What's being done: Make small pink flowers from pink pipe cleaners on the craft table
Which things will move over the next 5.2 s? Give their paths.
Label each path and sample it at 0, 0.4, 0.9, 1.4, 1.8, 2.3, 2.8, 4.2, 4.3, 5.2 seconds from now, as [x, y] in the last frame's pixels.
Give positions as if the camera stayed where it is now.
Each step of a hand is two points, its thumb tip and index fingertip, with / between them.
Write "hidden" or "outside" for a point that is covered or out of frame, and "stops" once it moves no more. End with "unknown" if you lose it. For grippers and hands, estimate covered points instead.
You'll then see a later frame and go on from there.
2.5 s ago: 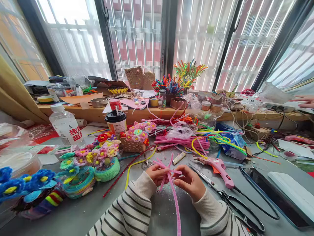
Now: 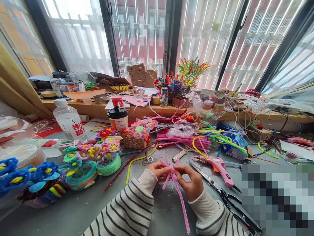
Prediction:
right hand: [176, 173]/[173, 170] [175, 176]/[169, 174] [176, 175]/[170, 172] [175, 176]/[169, 172] [177, 173]/[174, 168] [176, 170]/[175, 174] [177, 169]/[176, 176] [176, 174]/[173, 172] [176, 174]/[173, 172] [173, 175]/[174, 178]

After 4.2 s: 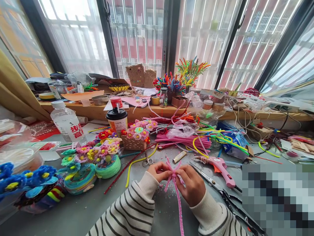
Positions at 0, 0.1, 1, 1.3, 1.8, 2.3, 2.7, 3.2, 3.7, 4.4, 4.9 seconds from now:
left hand: [175, 173]/[170, 172] [175, 173]/[170, 173] [173, 174]/[172, 176] [173, 176]/[173, 178] [174, 171]/[170, 172] stops
right hand: [178, 175]/[174, 174] [177, 176]/[174, 174] [175, 176]/[175, 180] [176, 178]/[180, 182] [177, 175]/[177, 181] [178, 177]/[174, 173] [178, 174]/[178, 171] [175, 172]/[176, 173] [178, 169]/[177, 177] [177, 170]/[172, 171] [177, 171]/[174, 174]

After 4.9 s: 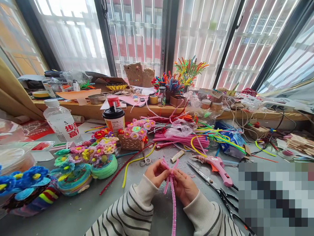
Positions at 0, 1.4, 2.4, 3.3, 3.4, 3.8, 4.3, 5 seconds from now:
pink pipe cleaner flower: [171, 172] [173, 177] [169, 174] [173, 183] [174, 183] [176, 175] [170, 170] [170, 175]
left hand: [173, 171]/[167, 171] [175, 175]/[170, 178] [171, 172]/[166, 172] [177, 188]/[173, 187] [177, 188]/[171, 186] [170, 168]/[174, 175] [172, 169]/[172, 167] [174, 174]/[170, 177]
right hand: [174, 171]/[171, 174] [175, 177]/[175, 181] [173, 175]/[171, 178] [173, 178]/[174, 182] [174, 177]/[174, 182] [181, 168]/[181, 168] [176, 170]/[175, 169] [177, 173]/[179, 171]

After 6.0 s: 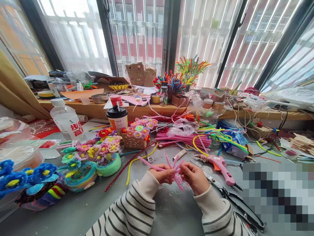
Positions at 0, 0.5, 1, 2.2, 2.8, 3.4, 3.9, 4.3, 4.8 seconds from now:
pink pipe cleaner flower: [175, 171] [170, 166] [188, 156] [175, 173] [174, 173] [175, 175] stops
left hand: [176, 170]/[171, 174] [170, 162]/[167, 165] [150, 148]/[165, 152] [177, 170]/[175, 172] [175, 168]/[174, 172] [177, 174]/[176, 174] [177, 173]/[175, 174] [177, 175]/[175, 175] [178, 177]/[174, 176]
right hand: [181, 167]/[180, 169] [177, 176]/[175, 170] [198, 158]/[198, 155] [181, 169]/[181, 165] [181, 175]/[175, 172] [180, 170]/[181, 164] [183, 169]/[179, 167] [182, 174]/[177, 174] [179, 174]/[183, 179]

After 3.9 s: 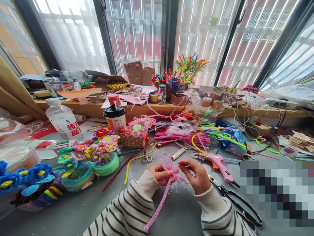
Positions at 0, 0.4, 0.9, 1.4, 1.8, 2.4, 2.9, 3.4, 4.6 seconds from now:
pink pipe cleaner flower: [173, 174] [173, 174] [174, 174] [174, 176] [174, 177] [173, 175] [173, 175] [174, 174] [174, 165]
left hand: [175, 171]/[173, 173] [175, 173]/[173, 174] [176, 175]/[172, 174] [176, 177]/[176, 176] [174, 175]/[175, 176] [174, 175]/[172, 172] [175, 174]/[171, 171] [175, 173]/[169, 171] [171, 166]/[173, 166]
right hand: [181, 167]/[177, 165] [179, 172]/[174, 172] [177, 172]/[180, 177] [179, 175]/[173, 173] [180, 173]/[173, 172] [181, 172]/[173, 172] [179, 174]/[175, 174] [176, 172]/[177, 175] [178, 166]/[174, 168]

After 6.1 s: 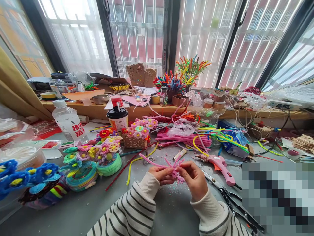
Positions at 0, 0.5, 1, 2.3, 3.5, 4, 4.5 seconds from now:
right hand: [179, 170]/[180, 169] [179, 175]/[173, 173] [178, 175]/[174, 175] [179, 172]/[175, 171] [176, 171]/[176, 176] [179, 175]/[175, 170] [176, 169]/[176, 173]

